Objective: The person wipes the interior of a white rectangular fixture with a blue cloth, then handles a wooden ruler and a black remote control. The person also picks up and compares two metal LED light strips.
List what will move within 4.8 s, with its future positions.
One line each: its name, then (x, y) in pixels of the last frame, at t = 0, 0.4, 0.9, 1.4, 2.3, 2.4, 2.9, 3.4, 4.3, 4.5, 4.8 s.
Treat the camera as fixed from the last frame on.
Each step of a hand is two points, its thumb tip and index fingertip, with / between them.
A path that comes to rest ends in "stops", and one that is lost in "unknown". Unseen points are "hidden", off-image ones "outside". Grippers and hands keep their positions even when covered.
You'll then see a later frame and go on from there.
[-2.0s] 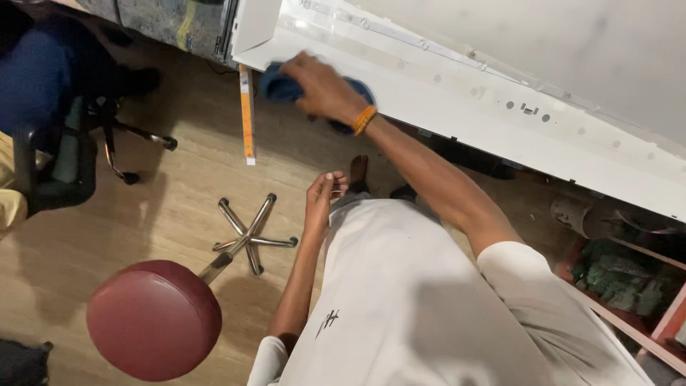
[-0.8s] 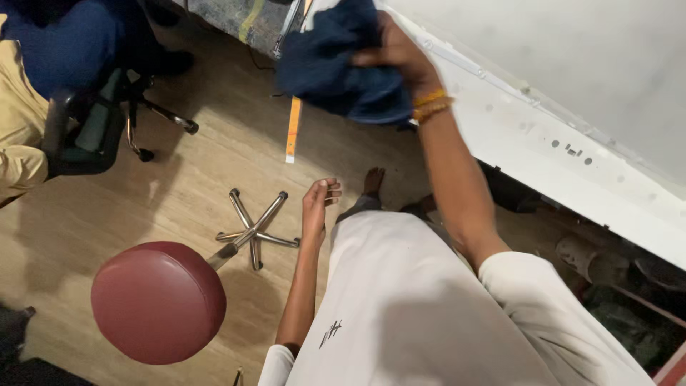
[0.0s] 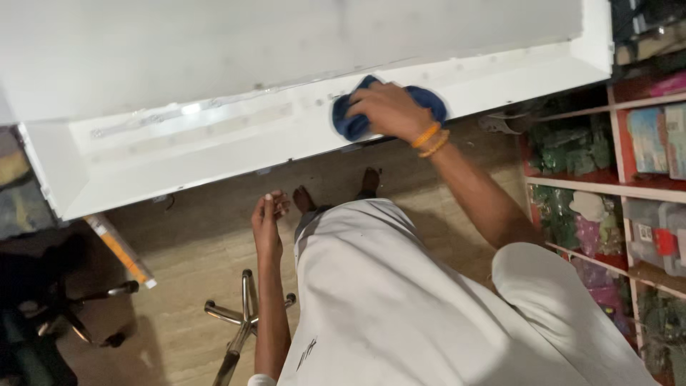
blue cloth: (381, 109) (549, 87) (641, 133) (430, 163) (228, 241) (166, 245) outside outside outside stops
left hand: (268, 194)/(280, 192) (321, 179)/(327, 181) (352, 177)/(356, 179) (411, 182)/(390, 156) (215, 241)/(198, 227) (146, 247)/(116, 236) outside (5, 158)/outside (240, 239)/(235, 232) (219, 196)/(217, 188) (207, 141)/(201, 135)
right hand: (373, 119)/(352, 115) (540, 86)/(526, 73) (611, 117)/(623, 110) (435, 160)/(435, 141) (285, 214)/(279, 204) (291, 213)/(287, 203) (308, 210)/(314, 204) (300, 219)/(308, 215) (311, 223)/(310, 217) (320, 215)/(321, 208) (362, 162)/(362, 154)

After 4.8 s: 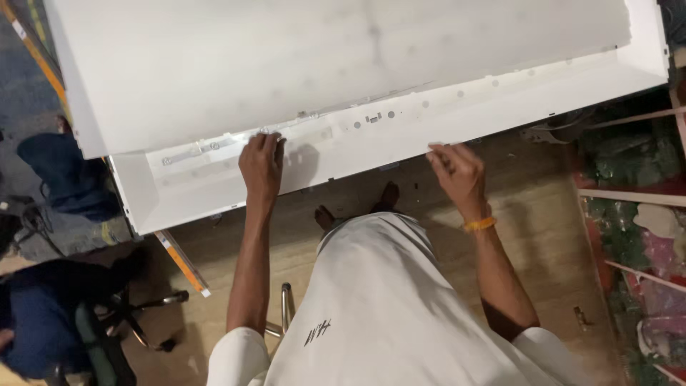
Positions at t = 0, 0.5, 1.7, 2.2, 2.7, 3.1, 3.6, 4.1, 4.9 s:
large white diffuser sheet: (338, 48) (360, 26) hidden hidden outside outside (408, 17) stops
left hand: (282, 142)/(278, 137) (276, 110)/(278, 106) unknown
right hand: (430, 155)/(430, 147) (446, 72)/(447, 61) unknown

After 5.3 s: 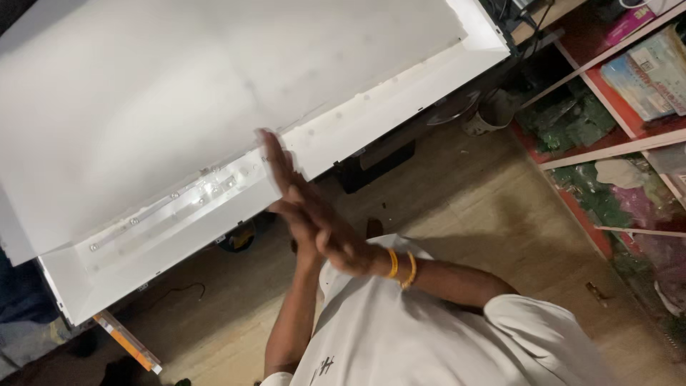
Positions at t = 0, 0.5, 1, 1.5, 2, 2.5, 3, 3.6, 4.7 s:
left hand: (275, 211)/(278, 142) (289, 203)/(261, 145) (345, 254)/(336, 180) (316, 263)/(301, 165) (313, 218)/(290, 156) (323, 216)/(305, 149) (282, 229)/(297, 148) (348, 226)/(345, 168) (376, 239)/(365, 204)
right hand: (325, 234)/(294, 181) (328, 247)/(300, 186) (370, 221)/(344, 148) (366, 254)/(319, 168) (334, 213)/(305, 146) (323, 196)/(302, 109) (312, 205)/(308, 134) (363, 184)/(327, 141) (342, 208)/(354, 215)

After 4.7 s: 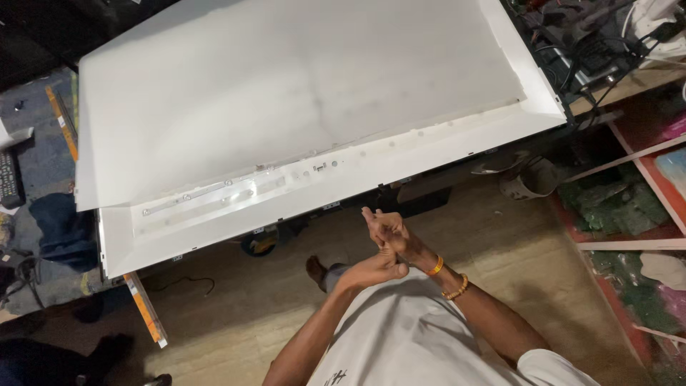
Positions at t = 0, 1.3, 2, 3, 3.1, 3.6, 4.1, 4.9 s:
left hand: (403, 270)/(395, 237) (299, 208)/(309, 189) (320, 209)/(384, 204) (387, 221)/(400, 231) (389, 222)/(402, 233) (413, 182)/(425, 193) (417, 129)/(430, 141) (472, 94)/(478, 100)
right hand: (381, 230)/(388, 240) (390, 240)/(394, 249) (359, 286)/(388, 283) (372, 274)/(376, 276) (373, 273)/(383, 272) (388, 224)/(399, 217) (416, 157)/(417, 152) (472, 116)/(470, 107)

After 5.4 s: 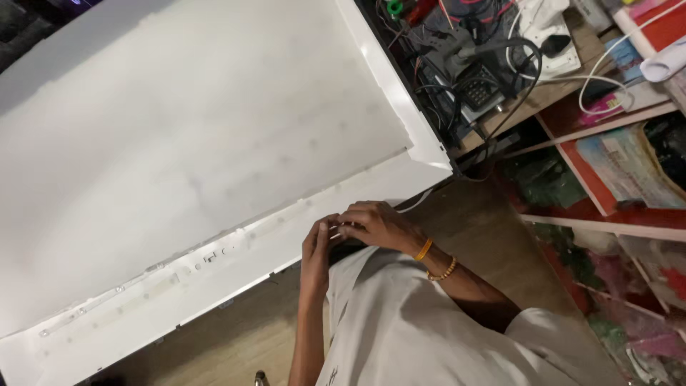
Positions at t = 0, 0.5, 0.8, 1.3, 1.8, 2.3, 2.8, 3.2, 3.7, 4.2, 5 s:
large yellowish tape roll: hidden outside outside (249, 271) (290, 379) outside (332, 371) (367, 334) (351, 343) (369, 339) (383, 224)
wooden drawer with gray front: hidden hidden hidden hidden (352, 274) (364, 209) (381, 232) (390, 259) (412, 268) stops
reddish plastic box: hidden hidden hidden hidden hidden hidden (372, 234) (372, 234) (378, 223) (327, 253) (327, 253)
left hand: (324, 225)/(341, 220) (301, 282)/(314, 276) (295, 297)/(310, 291) (279, 296)/(262, 274) (298, 366)/(294, 338) outside/(287, 377) (356, 364)/(337, 329) (391, 329)/(380, 294) (381, 343)/(362, 312) (395, 342)/(381, 307) (419, 286)/(409, 268)

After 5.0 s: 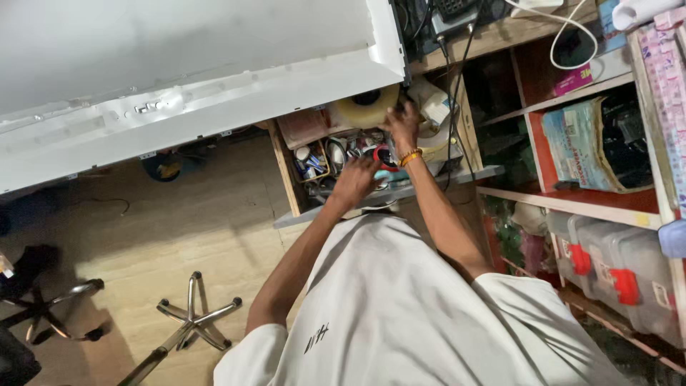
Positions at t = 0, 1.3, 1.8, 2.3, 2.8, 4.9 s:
blue-handled cutter: hidden outside outside outside (440, 57) outside
small clear tape roll: hidden outside outside outside (429, 79) (402, 110)
left hand: (386, 178)/(380, 159) (388, 168)/(378, 171) (392, 169)/(385, 175) (393, 168)/(385, 170) (386, 146)/(375, 158) (406, 141)/(398, 145)
right hand: (388, 109)/(401, 97) outside outside unknown

